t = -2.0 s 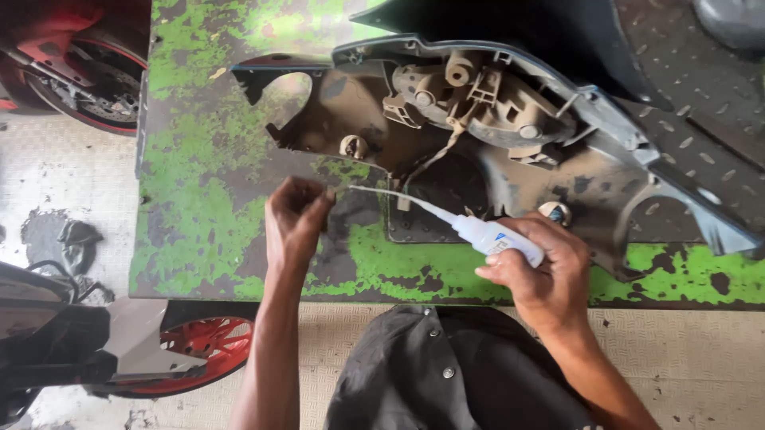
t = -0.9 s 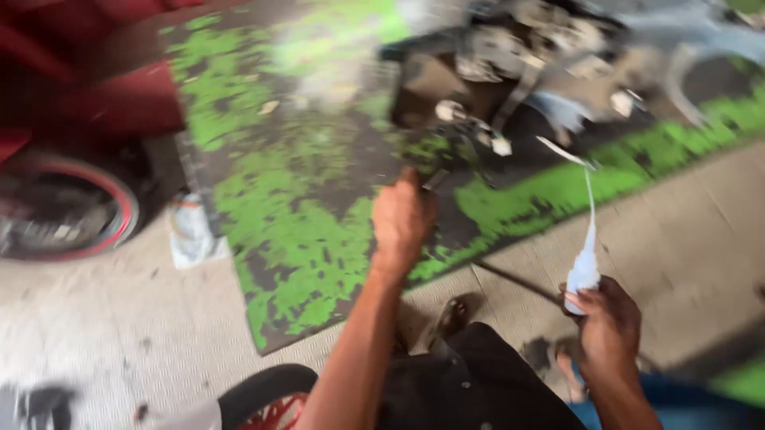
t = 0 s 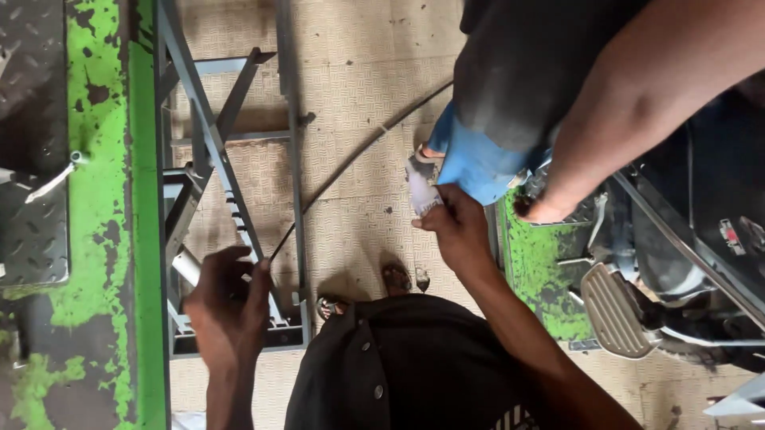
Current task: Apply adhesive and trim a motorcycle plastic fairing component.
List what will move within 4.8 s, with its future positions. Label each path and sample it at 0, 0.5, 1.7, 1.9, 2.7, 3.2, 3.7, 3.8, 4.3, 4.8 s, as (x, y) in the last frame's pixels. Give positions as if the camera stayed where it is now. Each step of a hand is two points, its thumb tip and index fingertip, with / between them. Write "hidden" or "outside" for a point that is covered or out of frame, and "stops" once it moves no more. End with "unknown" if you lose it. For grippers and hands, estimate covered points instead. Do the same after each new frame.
white glue bottle with long nozzle: (423, 193) (428, 197) (367, 235) (358, 235) (288, 256) (278, 248) (235, 242) (223, 242) (197, 253) (164, 265)
small metal bolt: hidden hidden (55, 378) (48, 383) outside outside outside outside outside outside
left hand: (263, 261)/(244, 252) (302, 254)/(292, 243) (61, 395)/(46, 394) (40, 405)/(35, 402) outside outside outside outside outside outside
right hand: (432, 212)/(424, 198) (431, 212)/(424, 197) (375, 249)/(366, 234) (366, 250)/(360, 233) (301, 266)/(290, 257) (293, 258)/(279, 248) (253, 247)/(242, 249) (239, 244)/(236, 244) (192, 264)/(202, 248) (158, 274)/(172, 263)

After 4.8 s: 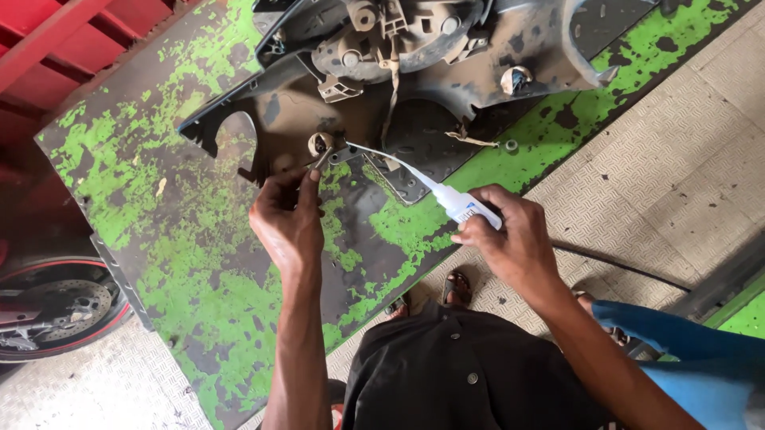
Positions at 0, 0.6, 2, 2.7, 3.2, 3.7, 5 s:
white glue bottle with long nozzle: (466, 208) (457, 176) (457, 171) (448, 167) (448, 163) (446, 162) (486, 173)
right hand: (465, 211)/(464, 208) (456, 179)/(458, 166) (455, 176)/(464, 157) (449, 172)/(455, 153) (451, 169)/(457, 149) (446, 167)/(453, 146) (485, 194)/(483, 171)

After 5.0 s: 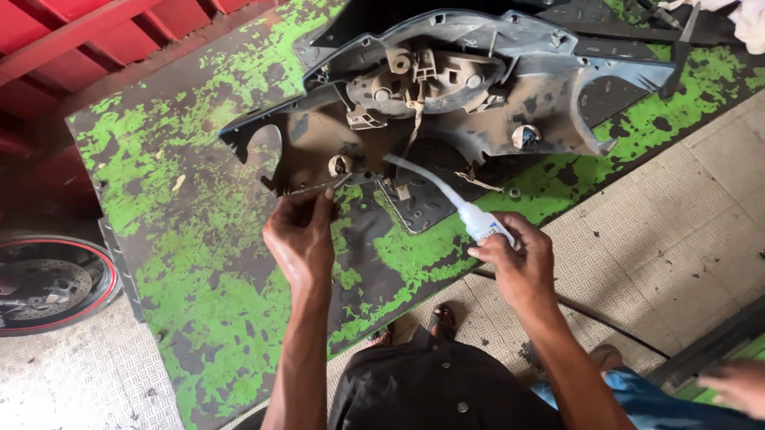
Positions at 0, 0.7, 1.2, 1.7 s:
white glue bottle with long nozzle: (485, 226) (659, 132) stops
small metal bolt: (341, 183) (346, 190) (350, 185) (330, 226)
left hand: (326, 194)/(322, 194) (332, 195)/(324, 197) (340, 192)/(331, 196) (319, 233)/(310, 234)
right hand: (482, 245)/(483, 223) (651, 137)/(665, 139) (635, 143)/(664, 130) (652, 164)/(716, 139)

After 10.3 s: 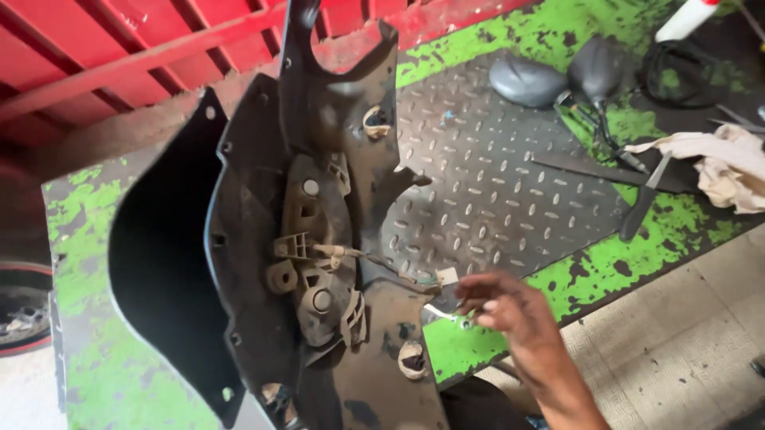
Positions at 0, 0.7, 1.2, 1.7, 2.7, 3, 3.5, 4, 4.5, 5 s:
black plastic motorcycle fairing: hidden (321, 225) (327, 217) (310, 213) (296, 217) (277, 224) (280, 233) (266, 236) (259, 241) (248, 243)
long flat metal file: (598, 171) (598, 171) (598, 171) (598, 171) (614, 150) (494, 193) (405, 214) (403, 219) (409, 217) (436, 221)
right hand: (487, 313)/(467, 286) (405, 309)/(396, 293) (323, 308)/(328, 248) (611, 178)/(611, 152) (637, 154)/(629, 150) (522, 210)/(515, 189) (440, 242)/(423, 194) (453, 241)/(425, 199) (462, 235)/(436, 192) (472, 250)/(451, 186)

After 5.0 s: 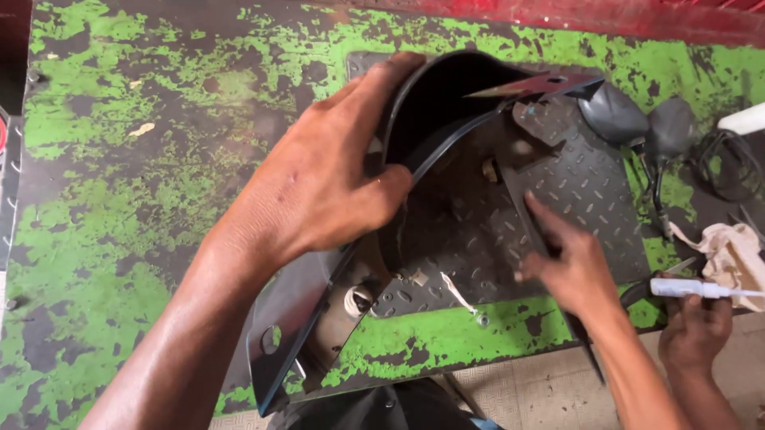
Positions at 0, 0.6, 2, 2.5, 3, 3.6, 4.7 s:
black plastic motorcycle fairing: (418, 197) (426, 188) (459, 192) (575, 232) (638, 294) (645, 260) outside
long flat metal file: (532, 227) (515, 208) (604, 249) (682, 414) outside (652, 359) outside
left hand: (393, 175)/(416, 55) (396, 169)/(412, 48) (403, 133)/(396, 61) (402, 122)/(412, 85) (490, 191)/(527, 133) (617, 290)/(662, 183) unknown
right hand: (529, 262)/(531, 194) (519, 256)/(516, 196) (583, 259)/(601, 236) outside/(655, 365) (658, 428)/(639, 378) (601, 330)/(601, 321) outside

